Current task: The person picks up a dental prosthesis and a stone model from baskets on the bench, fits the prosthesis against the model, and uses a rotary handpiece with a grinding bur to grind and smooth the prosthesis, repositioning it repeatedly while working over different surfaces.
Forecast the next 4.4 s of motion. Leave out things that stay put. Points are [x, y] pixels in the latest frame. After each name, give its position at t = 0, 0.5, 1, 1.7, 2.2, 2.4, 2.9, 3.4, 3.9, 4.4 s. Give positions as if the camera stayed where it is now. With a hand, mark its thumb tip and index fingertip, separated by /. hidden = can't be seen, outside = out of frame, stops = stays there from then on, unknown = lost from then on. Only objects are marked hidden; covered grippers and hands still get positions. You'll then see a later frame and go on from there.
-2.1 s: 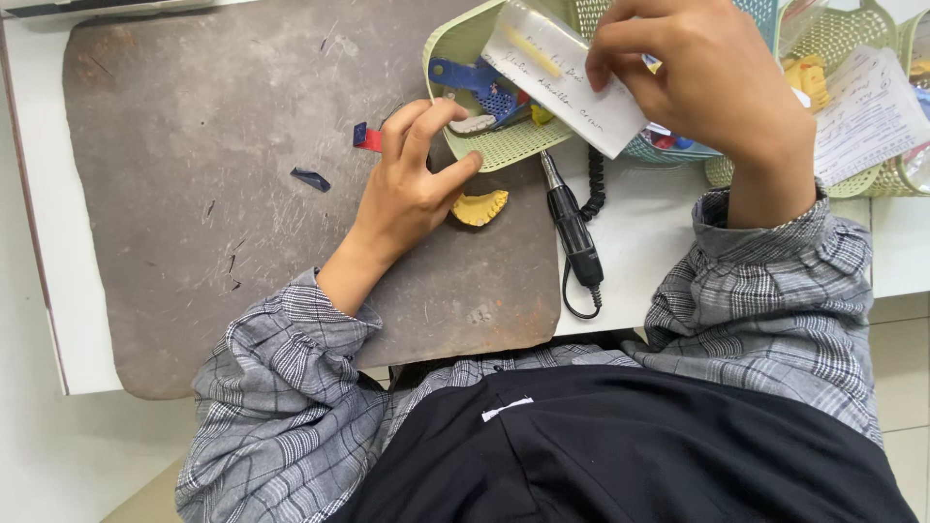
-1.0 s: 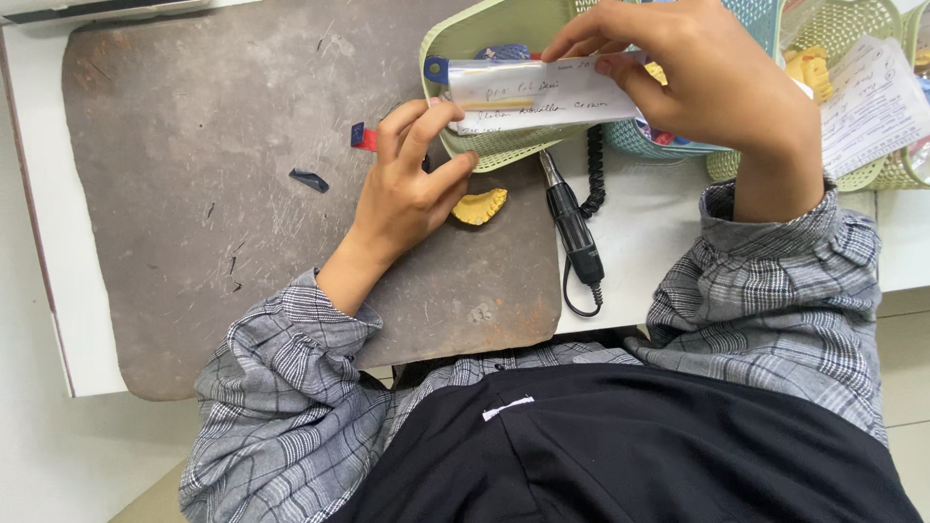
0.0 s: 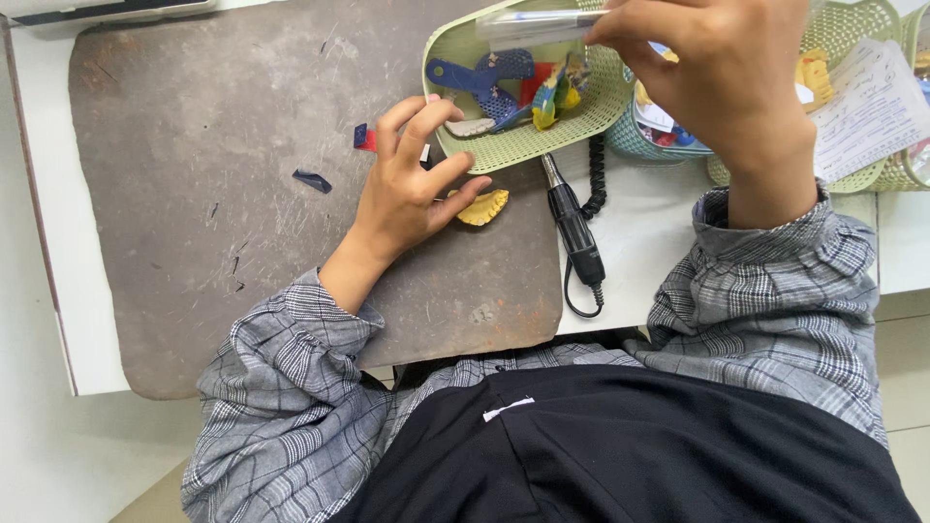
folded handwritten paper slip: [549, 25] [467, 184] [411, 310] hidden hidden hidden hidden hidden hidden hidden
light green plastic basket with impression trays: [523, 84] [477, 196] [419, 314] [276, 396] [257, 448] stops
white dental arch model: [468, 126] [468, 126] [355, 285] [244, 352] [381, 360] [395, 424] [385, 459] [349, 449] [296, 441] [224, 452]
yellow dental arch model: [482, 208] [482, 208] [482, 208] [482, 208] [482, 208] [482, 208] [350, 429] [316, 402] [281, 409] [243, 424]
left hand: [482, 186]/[463, 170] [437, 299]/[418, 293] [354, 455]/[320, 472] outside outside outside outside outside outside outside
right hand: [626, 55]/[606, 48] [521, 212]/[487, 206] [341, 396]/[362, 379] outside outside outside outside outside outside outside

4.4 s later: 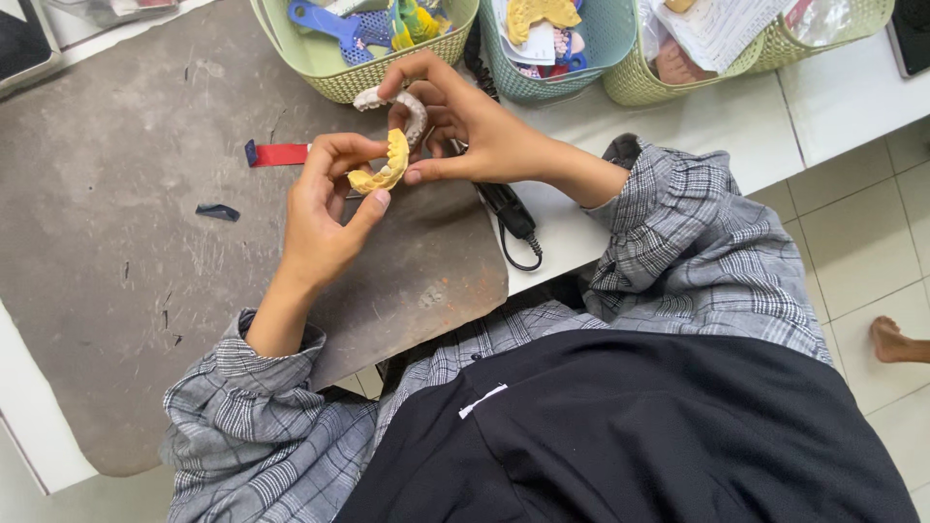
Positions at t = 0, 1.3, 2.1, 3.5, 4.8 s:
white dental arch model: [408, 108] [550, 78] [550, 26] outside outside
yellow dental arch model: [387, 167] [501, 97] [527, 51] outside outside
left hand: [387, 197]/[372, 150] [495, 108]/[469, 65] [533, 87]/[503, 2] [553, 44]/outside outside
right hand: [413, 185]/[394, 104] [541, 123]/[560, 61] [567, 59]/outside [582, 20]/outside [594, 4]/outside

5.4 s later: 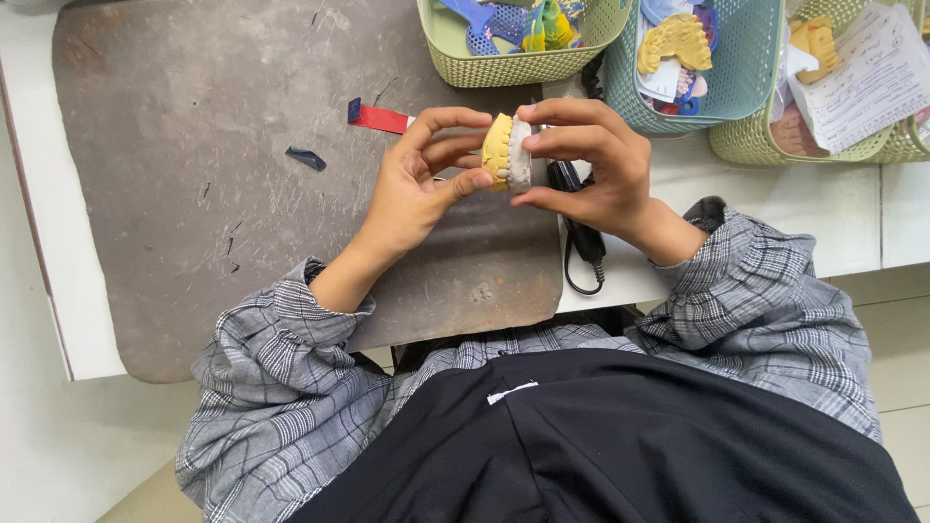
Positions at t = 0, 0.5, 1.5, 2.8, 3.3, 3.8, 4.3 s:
white dental arch model: [520, 154] [528, 147] [530, 148] [527, 148] [530, 153] [527, 175] [522, 177]
yellow dental arch model: [497, 151] [504, 143] [506, 146] [507, 141] [514, 137] [522, 152] [523, 154]
left hand: [485, 177]/[480, 120] [490, 171]/[494, 120] [493, 173]/[497, 119] [492, 167]/[482, 126] [520, 204]/[498, 126] [506, 192]/[511, 136] [500, 179]/[509, 125]
right hand: [515, 195]/[535, 134] [523, 192]/[554, 137] [523, 192]/[555, 136] [516, 196]/[550, 132] [512, 187]/[559, 118] [504, 198]/[528, 118] [517, 185]/[539, 124]

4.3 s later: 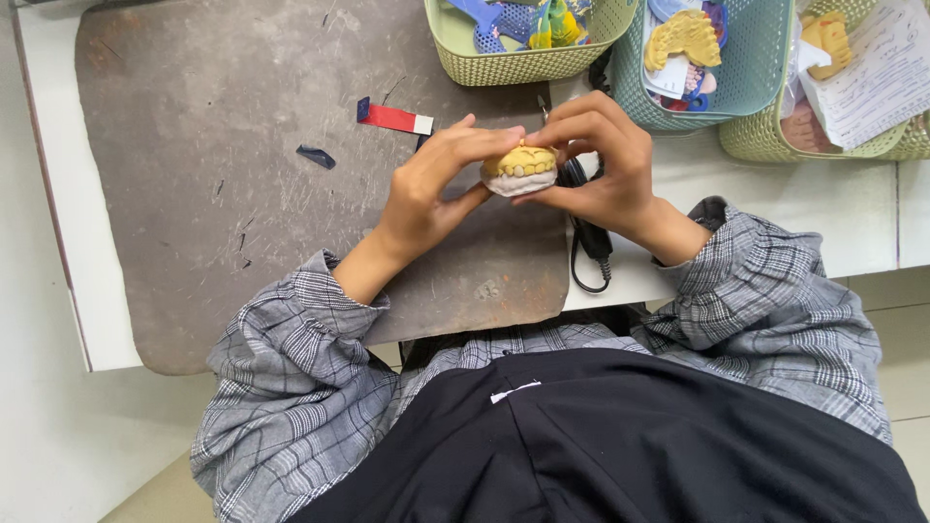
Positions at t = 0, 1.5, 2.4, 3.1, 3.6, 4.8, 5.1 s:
white dental arch model: [520, 183] [515, 178] [522, 190] [520, 189] [526, 191] [547, 164] [510, 166]
yellow dental arch model: [522, 161] [514, 156] [517, 164] [514, 165] [512, 168] [496, 142] [471, 122]
left hand: [500, 185]/[508, 134] [506, 196]/[497, 137] [500, 201]/[485, 176] [501, 200]/[492, 181] [502, 203]/[506, 188] [472, 149]/[496, 93] [441, 126]/[462, 66]
right hand: [516, 190]/[537, 133] [530, 184]/[529, 128] [531, 185]/[536, 141] [529, 191]/[531, 144] [529, 189]/[533, 144] [560, 132]/[557, 113] [538, 164]/[539, 151]

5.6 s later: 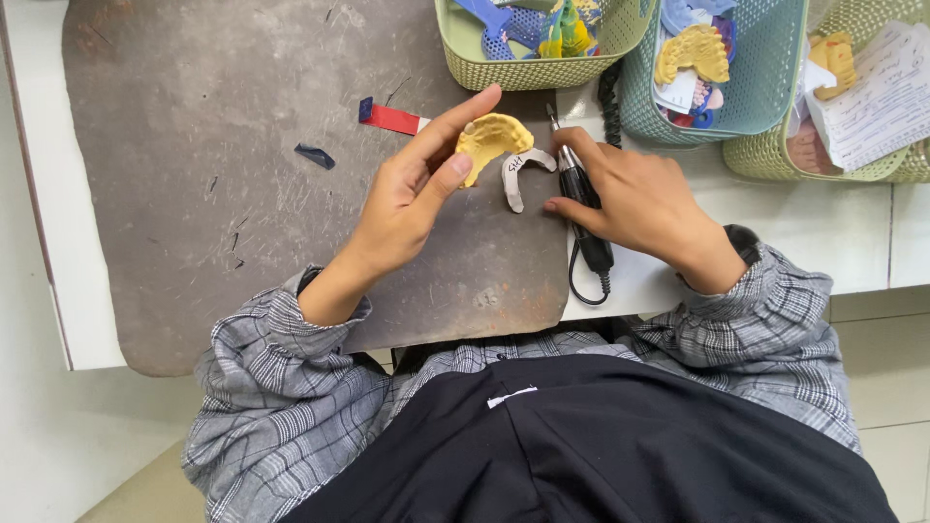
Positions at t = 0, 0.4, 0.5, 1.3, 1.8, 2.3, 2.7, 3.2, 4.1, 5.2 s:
yellow dental arch model: [491, 139] [505, 158] [510, 159] [520, 172] [512, 187] [518, 188] [508, 200] [505, 216] [500, 242] [524, 206]
black rotary handpiece: [581, 206] [583, 191] [588, 190] [687, 205] [716, 175] [599, 193] [631, 213] [653, 194] [706, 236] [603, 203]
left hand: [468, 161]/[486, 97] [476, 184]/[502, 121] [478, 186]/[502, 131] [493, 204]/[521, 136] [491, 198]/[520, 159] [496, 186]/[527, 161] [503, 203]/[522, 173] [506, 217]/[520, 197] [505, 246]/[498, 233] [516, 221]/[509, 189]
right hand: [553, 207]/[564, 151] [567, 182]/[559, 158] [578, 163]/[565, 157] [680, 255]/[670, 159] [655, 197]/[696, 154] [610, 202]/[618, 178] [616, 252]/[604, 221] [660, 229]/[666, 217] [766, 267]/[652, 243] [533, 226]/[569, 193]

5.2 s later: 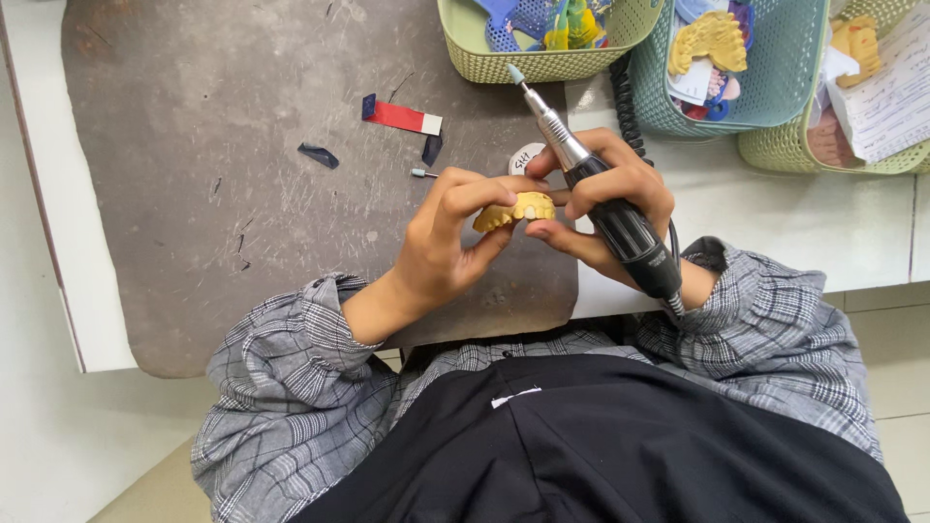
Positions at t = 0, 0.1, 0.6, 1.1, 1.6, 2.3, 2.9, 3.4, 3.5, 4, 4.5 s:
yellow dental arch model: [519, 209] [521, 208] [533, 206] [537, 204] [522, 207] [523, 203] [535, 203] [532, 199] [531, 199] [524, 192] [518, 187]
black rotary handpiece: [607, 208] [609, 207] [609, 200] [609, 198] [623, 202] [623, 197] [644, 181] [639, 183] [634, 184] [630, 181] [613, 191]
left hand: [512, 225]/[502, 190] [516, 222]/[502, 193] [519, 217]/[515, 201] [521, 215]/[524, 200] [522, 212]/[505, 178] [521, 206]/[518, 178] [543, 236]/[548, 169] [533, 215]/[528, 173] [527, 206]/[517, 177] [519, 199]/[503, 173] [512, 181]/[498, 165]
right hand: [529, 231]/[569, 195] [530, 229]/[568, 195] [534, 221]/[569, 189] [539, 222]/[571, 186] [544, 222]/[581, 190] [541, 231]/[581, 183] [568, 213]/[608, 159] [559, 222]/[600, 160] [558, 228]/[595, 164] [550, 216]/[591, 160] [536, 217]/[570, 174]

